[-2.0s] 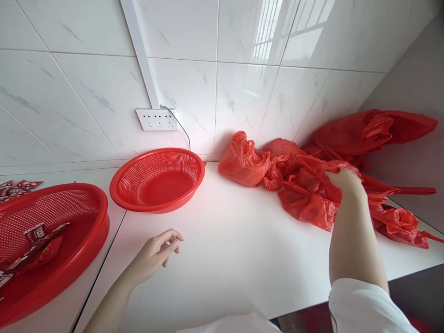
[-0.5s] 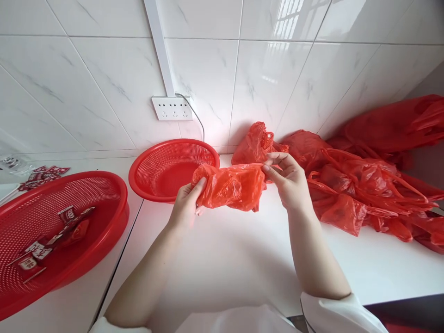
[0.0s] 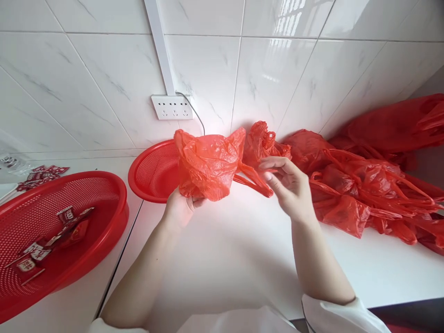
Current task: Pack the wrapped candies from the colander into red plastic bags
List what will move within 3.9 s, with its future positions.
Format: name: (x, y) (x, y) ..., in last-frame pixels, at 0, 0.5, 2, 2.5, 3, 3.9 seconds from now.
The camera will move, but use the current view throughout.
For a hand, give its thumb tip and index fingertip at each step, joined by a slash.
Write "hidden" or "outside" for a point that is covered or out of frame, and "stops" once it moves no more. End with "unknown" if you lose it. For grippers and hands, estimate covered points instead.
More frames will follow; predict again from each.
red plastic bag: (210, 165) (233, 176) (227, 210) (224, 224) (219, 229) (219, 234)
left hand: (193, 181)/(198, 178) (237, 214)/(227, 189) (209, 226)/(206, 223) (200, 242)/(192, 244) (196, 229)/(205, 211) (198, 245)/(208, 221)
right hand: (266, 175)/(267, 164) (244, 186)/(244, 169) (274, 187)/(262, 181) (250, 216)/(251, 215) (247, 231)/(228, 224) (244, 245)/(228, 215)

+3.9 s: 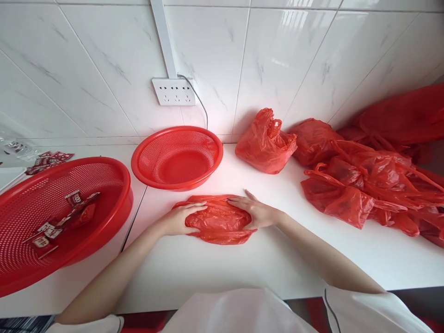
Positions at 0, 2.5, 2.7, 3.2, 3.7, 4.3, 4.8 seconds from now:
red plastic bag: (219, 220) (211, 202) (210, 208) (209, 220) stops
small red colander: (178, 158) (178, 158) (178, 158) (177, 152) (184, 146) stops
long dark red candy packet: hidden (188, 160) (188, 160) (188, 160) (194, 184) (203, 187) (214, 213)
left hand: (199, 230)/(209, 208) (147, 190)/(151, 186) (155, 182)/(168, 186) (174, 195)/(182, 196) (183, 200)/(189, 197) stops
right hand: (243, 232)/(229, 203) (183, 222)/(176, 221) (223, 218)/(219, 218) (221, 174)/(216, 174) (211, 184)/(204, 178) (218, 189)/(214, 188) (228, 209)/(224, 210)

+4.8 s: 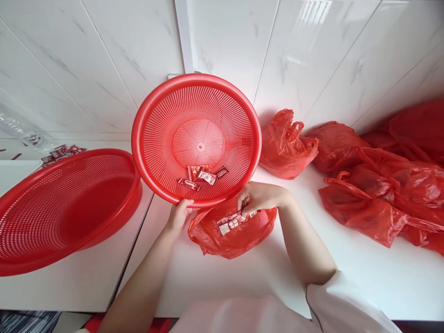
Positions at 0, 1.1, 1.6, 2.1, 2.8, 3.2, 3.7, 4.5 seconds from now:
long dark red candy packet: (234, 221) (225, 217) stops
small white and red candy packet: (207, 176) (226, 174) (223, 185) (244, 212) stops
small dark red candy packet: hidden hidden hidden hidden (218, 177) (226, 176) (233, 210) (243, 236)
dark red candy packet with white lettering: (221, 173) (221, 173) (221, 173) (221, 173) (221, 173) (221, 173) (221, 173) (226, 183)
right hand: (244, 214)/(240, 216) (225, 173)/(217, 174) (225, 188)/(218, 187) (232, 193)/(234, 198) (220, 175)/(214, 175) (226, 171)/(221, 174) (226, 205)/(228, 207) (224, 178)/(219, 181)

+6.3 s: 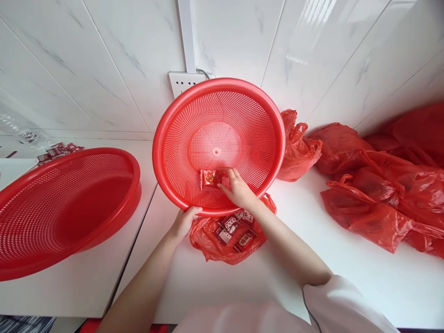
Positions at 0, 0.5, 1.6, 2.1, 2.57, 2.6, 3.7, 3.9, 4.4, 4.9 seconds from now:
small red colander: (219, 147) hidden (183, 155) stops
red and gold snack packet: (210, 179) (213, 176) (266, 176) (289, 194) (249, 174) (249, 174) (264, 165) (268, 165) (272, 171) (278, 170)
right hand: (219, 183)/(219, 170) (221, 177)/(220, 179) (249, 180)/(247, 181) (254, 190)/(259, 193) (239, 188)/(243, 190) (240, 188)/(243, 190) (247, 181)/(242, 191) (248, 183)/(243, 192) (251, 184)/(241, 200) (253, 186)/(251, 202)

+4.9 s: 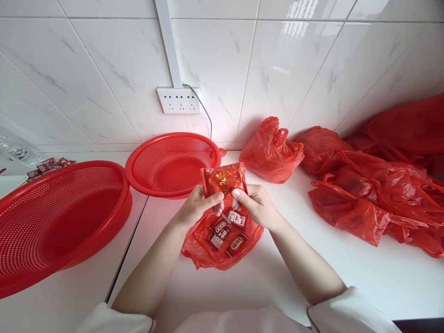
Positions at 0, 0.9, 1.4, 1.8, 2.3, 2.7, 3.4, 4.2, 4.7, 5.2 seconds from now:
red and gold snack packet: (223, 179) (214, 183) (219, 190) (222, 195) (227, 198) (231, 202) (233, 203) (235, 194) (235, 182) (219, 182)
left hand: (224, 196)/(224, 205) (224, 191)/(227, 184) (228, 198)/(227, 196) (230, 202)/(219, 204) (234, 206)/(229, 200) (230, 205)/(221, 209) (224, 203)/(217, 208) (228, 202)/(216, 208) (224, 189)/(217, 196) (227, 190)/(229, 187)
right hand: (233, 192)/(234, 207) (229, 194)/(240, 206) (230, 195)/(227, 200) (229, 199)/(231, 204) (230, 196)/(235, 199) (230, 197)/(232, 203) (237, 187)/(241, 200) (237, 198)/(237, 200) (236, 188)/(239, 191) (236, 186)/(239, 183)

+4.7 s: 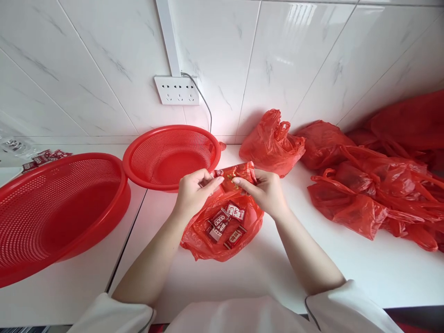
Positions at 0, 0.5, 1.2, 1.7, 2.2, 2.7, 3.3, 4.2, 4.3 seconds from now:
red plastic bag: (222, 228) (222, 228) (222, 228) (222, 228) (222, 228) (226, 229) (228, 225) (227, 216) (223, 215)
red and gold snack packet: (234, 175) (218, 175) (219, 179) (232, 177) (242, 174) (236, 218) (236, 218) hidden hidden
left hand: (223, 182)/(215, 189) (226, 183)/(228, 180) (230, 194)/(227, 195) (229, 201)/(230, 204) (223, 194)/(223, 194) unknown
right hand: (236, 181)/(238, 184) (235, 179)/(239, 176) (232, 185)/(229, 191) (235, 185)/(233, 185) (244, 185)/(246, 185) (248, 200)/(240, 191) (260, 194)/(257, 194) (275, 177)/(267, 156) (269, 186)/(263, 169)

